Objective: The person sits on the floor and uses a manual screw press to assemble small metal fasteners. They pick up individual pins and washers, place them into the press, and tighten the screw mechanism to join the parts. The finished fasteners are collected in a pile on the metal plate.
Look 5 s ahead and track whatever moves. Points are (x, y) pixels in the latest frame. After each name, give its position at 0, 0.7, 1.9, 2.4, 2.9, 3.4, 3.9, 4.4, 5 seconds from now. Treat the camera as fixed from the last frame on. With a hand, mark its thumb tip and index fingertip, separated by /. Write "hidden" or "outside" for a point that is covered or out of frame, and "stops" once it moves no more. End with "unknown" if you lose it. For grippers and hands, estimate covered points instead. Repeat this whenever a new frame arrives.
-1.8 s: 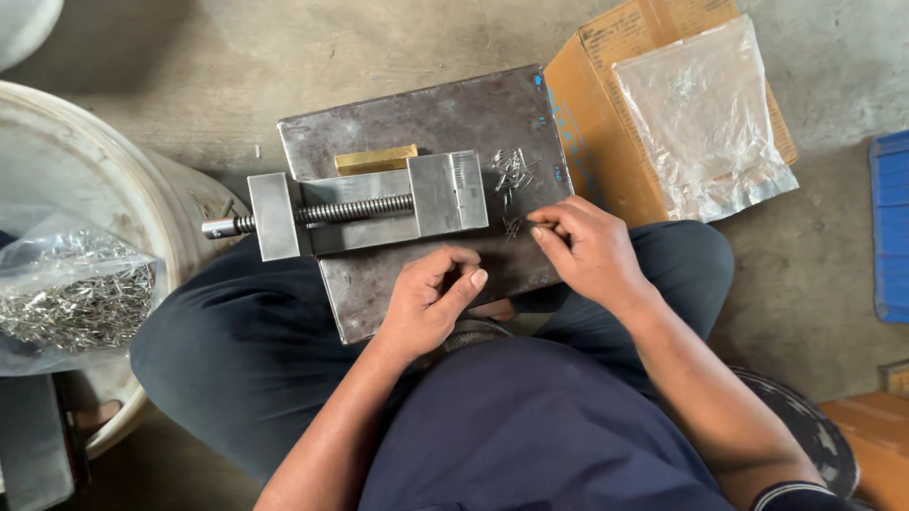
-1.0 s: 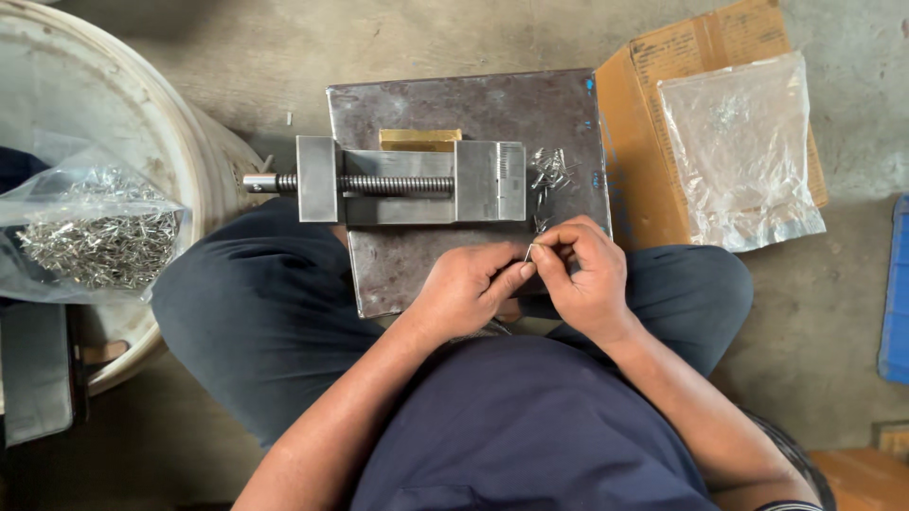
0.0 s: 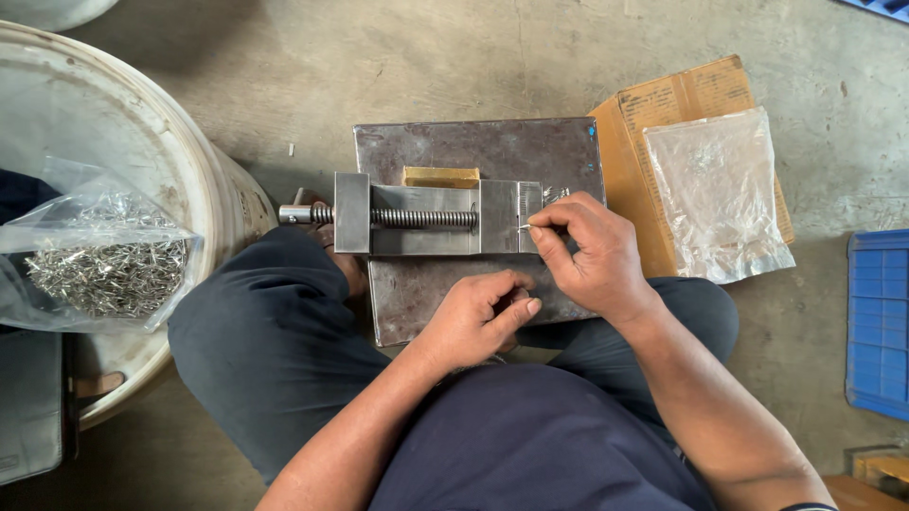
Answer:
small metal pin: hidden hidden hidden (544, 280) (530, 286) (529, 302) (529, 232) (514, 231) (524, 296)
left hand: (536, 306)/(531, 294) (532, 300)/(528, 284) (535, 302)/(529, 282) (542, 296)/(538, 278) (530, 293)/(522, 306) (529, 307)/(513, 327) (519, 298)/(511, 317) stops
right hand: (536, 226)/(539, 221) (572, 253)/(572, 243) (557, 253)/(560, 248) (550, 273)/(555, 272) (537, 294)/(539, 286) (538, 299)/(536, 291) (542, 234)/(546, 228) (532, 236)/(529, 225) (532, 301)/(535, 293)

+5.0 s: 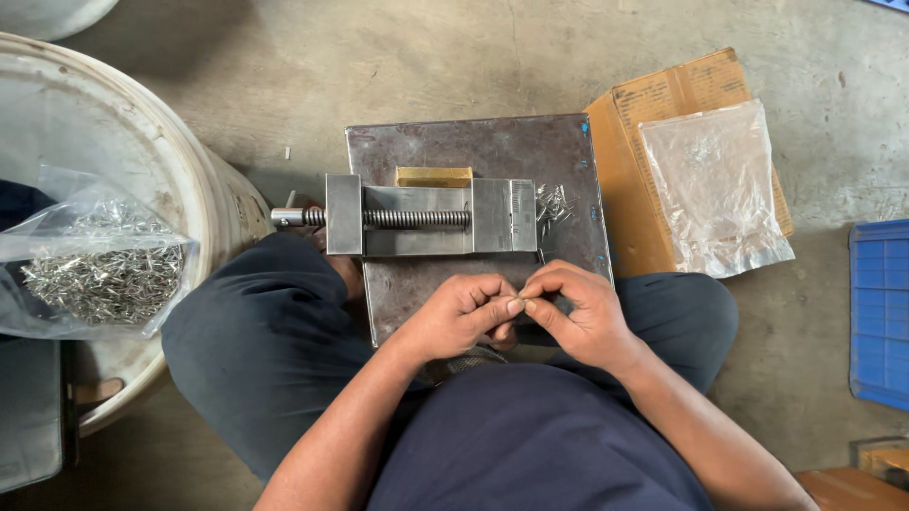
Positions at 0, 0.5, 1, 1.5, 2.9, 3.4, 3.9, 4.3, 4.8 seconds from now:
small metal pin: (520, 297) (521, 227) (512, 228) hidden hidden hidden hidden hidden hidden
left hand: (516, 301)/(510, 319) (518, 297)/(513, 306) (521, 298)/(513, 305) (518, 293)/(511, 300) (533, 295)/(529, 290) (526, 293)/(523, 287) (521, 300)/(513, 307) (516, 300)/(511, 314) (512, 291)/(511, 302)
right hand: (528, 301)/(530, 294) (532, 226)/(538, 221) (528, 230)/(529, 221) (555, 256)/(555, 245) (543, 278)/(539, 281) (537, 286)/(535, 284) (533, 297)/(530, 281) (527, 296)/(528, 291) (532, 288)/(532, 280)

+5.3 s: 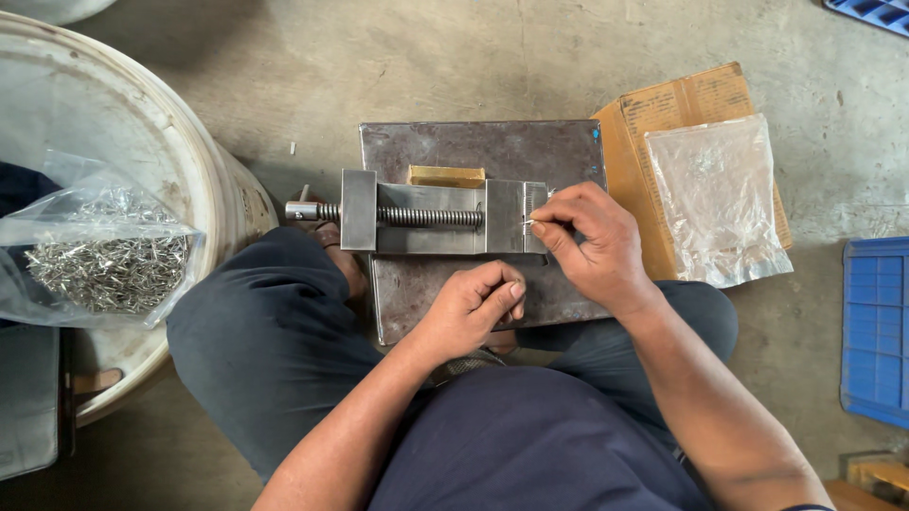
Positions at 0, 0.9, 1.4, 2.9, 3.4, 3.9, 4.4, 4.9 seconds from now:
small metal pin: (528, 221) (525, 284) (534, 222) hidden hidden hidden hidden hidden
small metal pin: hidden hidden hidden hidden (532, 287) (535, 221) (530, 219) hidden
left hand: (519, 289)/(520, 299) (525, 294)/(520, 288) (527, 293)/(520, 277) (527, 296)/(525, 268) (530, 299)/(527, 287) stops
right hand: (536, 224)/(539, 215) (533, 287)/(536, 281) (546, 223)/(550, 215) (547, 285)/(549, 286) (542, 288)/(544, 280) (544, 222)/(548, 212) (540, 221)/(543, 215) (593, 207)/(590, 196)

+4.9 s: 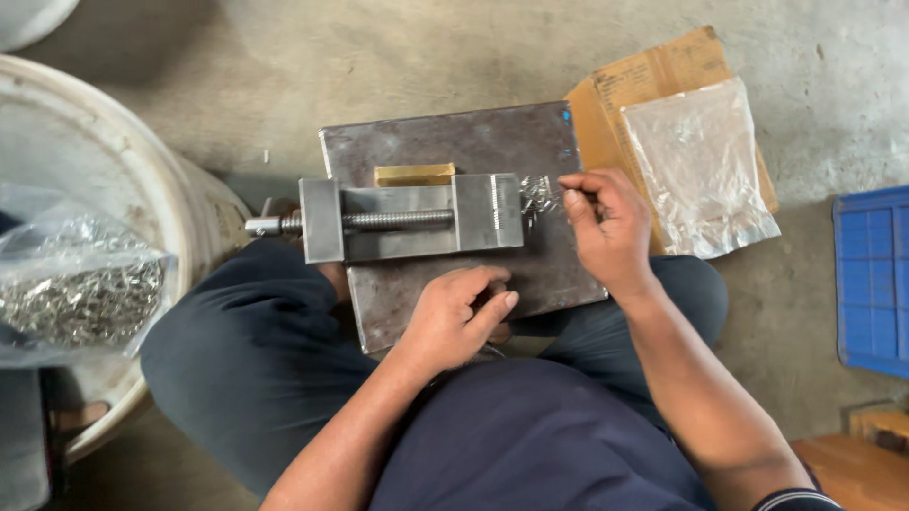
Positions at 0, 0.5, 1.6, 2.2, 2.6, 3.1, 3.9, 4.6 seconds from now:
small metal pin: hidden hidden hidden hidden (520, 286) (528, 268) hidden hidden
left hand: (511, 299)/(505, 278) (517, 296)/(510, 279) (528, 296)/(520, 285) (521, 300)/(513, 284) (525, 302)/(520, 293) (516, 295)/(512, 294) stops
right hand: (565, 198)/(561, 186) (546, 242)/(542, 227) (559, 236)/(560, 226) (538, 220)/(538, 214) (527, 282)/(529, 277) (532, 271)/(535, 266) (545, 226)/(542, 213) (540, 241)/(542, 231)

